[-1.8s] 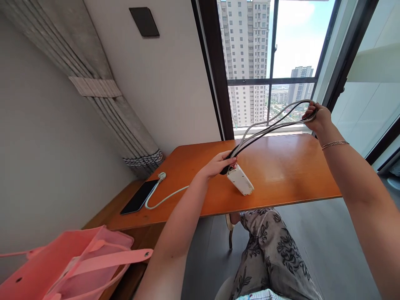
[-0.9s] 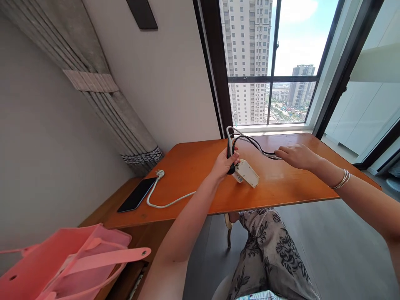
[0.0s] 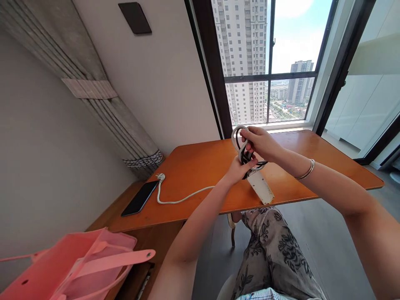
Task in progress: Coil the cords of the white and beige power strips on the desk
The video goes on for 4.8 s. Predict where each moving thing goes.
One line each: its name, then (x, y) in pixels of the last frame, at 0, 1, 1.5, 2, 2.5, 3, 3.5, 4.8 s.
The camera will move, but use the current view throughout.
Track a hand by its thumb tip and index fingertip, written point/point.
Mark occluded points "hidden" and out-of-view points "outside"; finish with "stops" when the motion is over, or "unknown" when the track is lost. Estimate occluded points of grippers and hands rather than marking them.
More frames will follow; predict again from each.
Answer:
beige power strip with black cord: (261, 187) (257, 190) (259, 188) (259, 190) (259, 191) (259, 190) (262, 191) (256, 196)
left hand: (260, 161)/(252, 158) (250, 164)/(248, 164) (251, 162)/(249, 159) (252, 160)/(250, 156) (252, 157)/(244, 151) (250, 158)/(241, 150) (255, 159)/(254, 137) (256, 169)/(237, 142)
right hand: (236, 128)/(243, 139) (254, 153)/(249, 145) (254, 158)/(250, 144) (259, 161)/(253, 147) (255, 153)/(259, 153) (257, 157)/(258, 159) (258, 148)/(259, 155) (256, 135)/(257, 142)

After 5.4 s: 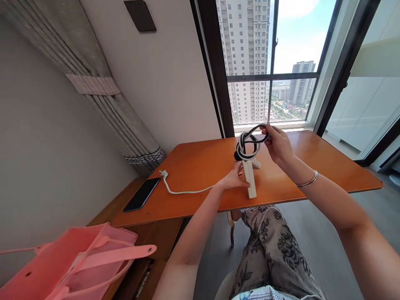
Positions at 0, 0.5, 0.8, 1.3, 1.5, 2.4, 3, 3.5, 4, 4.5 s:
beige power strip with black cord: (250, 179) (252, 176) (242, 172) (212, 166) (203, 168) (196, 169) (195, 172) stops
white power strip with blue sockets and white cord: (256, 164) (258, 170) (247, 172) (208, 165) (196, 163) (188, 168) (183, 171) stops
left hand: (250, 186)/(247, 159) (254, 182)/(249, 160) (243, 172)/(240, 158) (215, 165)/(206, 157) (206, 165)/(196, 161) (203, 167)/(186, 155) (233, 163)/(229, 157) (233, 165)/(231, 160) (233, 164)/(232, 162) (234, 165)/(232, 164)
right hand: (265, 120)/(261, 129) (272, 116)/(267, 122) (266, 131)/(265, 133) (262, 165)/(261, 162) (264, 167)/(263, 165) (264, 169)/(262, 168) (272, 161)/(271, 156) (270, 163)/(272, 158) stops

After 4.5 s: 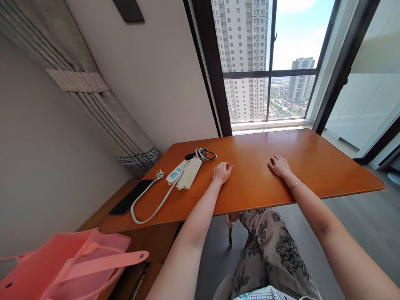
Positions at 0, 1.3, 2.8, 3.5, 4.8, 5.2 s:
left hand: (231, 165)/(229, 164) (231, 166)/(229, 166) (231, 167)/(229, 166) (232, 167)/(229, 166) (200, 168)/(182, 163) (200, 171)/(181, 164)

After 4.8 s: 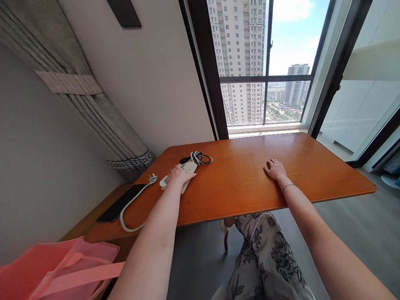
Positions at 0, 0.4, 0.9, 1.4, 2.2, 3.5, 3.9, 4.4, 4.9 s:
beige power strip with black cord: (188, 172) (186, 174) (191, 175) (222, 178) (236, 182) (212, 190) stops
white power strip with blue sockets and white cord: (166, 181) hidden hidden hidden (223, 174) (218, 173) (219, 171) stops
left hand: (195, 173)/(177, 167) (195, 175)/(175, 168) (199, 176)/(180, 168) (228, 184)/(223, 163) (255, 165)/(253, 160) (241, 160)/(242, 160) (230, 155)/(230, 157) (243, 160)/(243, 158) (242, 184)/(242, 176)
right hand: (264, 167)/(267, 162) (264, 167)/(267, 162) (263, 167)/(266, 163) (264, 164)/(265, 161) (262, 170)/(261, 173) (248, 178)/(250, 167) (251, 177)/(254, 171) (253, 168)/(259, 158) (270, 156)/(268, 156)

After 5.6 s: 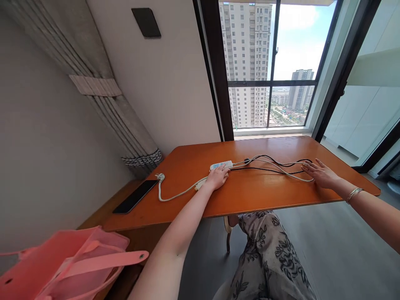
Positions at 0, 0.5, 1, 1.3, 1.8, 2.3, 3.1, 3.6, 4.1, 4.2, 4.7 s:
beige power strip with black cord: (206, 181) (206, 182) (211, 182) (214, 183) (223, 183) (226, 188) (233, 184) (246, 182) stops
left hand: (226, 176)/(229, 172) (228, 177)/(231, 170) (242, 178)/(245, 171) (253, 179)/(252, 183) (262, 177)/(257, 186) (262, 175)/(255, 189) (234, 142)/(237, 154) (234, 136)/(236, 149) (247, 145)/(247, 154) (252, 150)/(252, 158) (252, 148)/(252, 159)
right hand: (312, 177)/(298, 169) (297, 172)/(293, 174) (296, 169)/(297, 159) (304, 166)/(301, 166) (302, 168)/(303, 163) (301, 161)/(306, 159) (313, 113)/(321, 97) (296, 141)/(290, 133) (266, 153)/(260, 151) (268, 148)/(263, 146) (273, 176)/(268, 169)

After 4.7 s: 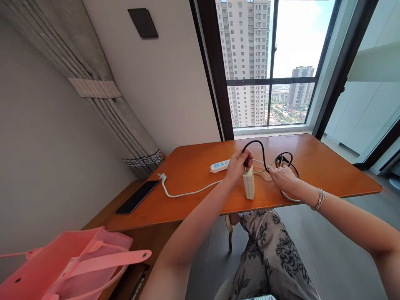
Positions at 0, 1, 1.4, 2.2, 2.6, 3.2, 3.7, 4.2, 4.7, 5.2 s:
beige power strip with black cord: (249, 182) (252, 190) (252, 191) (258, 200) (243, 186) (250, 188) (244, 204) (249, 203) (250, 208) (251, 209)
left hand: (251, 148)/(251, 158) (272, 169)/(275, 156) (265, 159)/(273, 157) (237, 140)/(235, 159) (222, 135)/(229, 151) (243, 145)/(245, 157) (251, 156)/(249, 171) (243, 147)/(240, 167) (249, 156)/(246, 166) (244, 153)/(239, 169)
right hand: (274, 174)/(268, 167) (264, 166)/(262, 154) (266, 168)/(265, 146) (265, 154)/(258, 155) (270, 167)/(266, 160) (250, 169)/(246, 167) (251, 162)/(248, 157) (257, 155)/(255, 159) (257, 158)/(254, 157) (257, 158)/(255, 161)

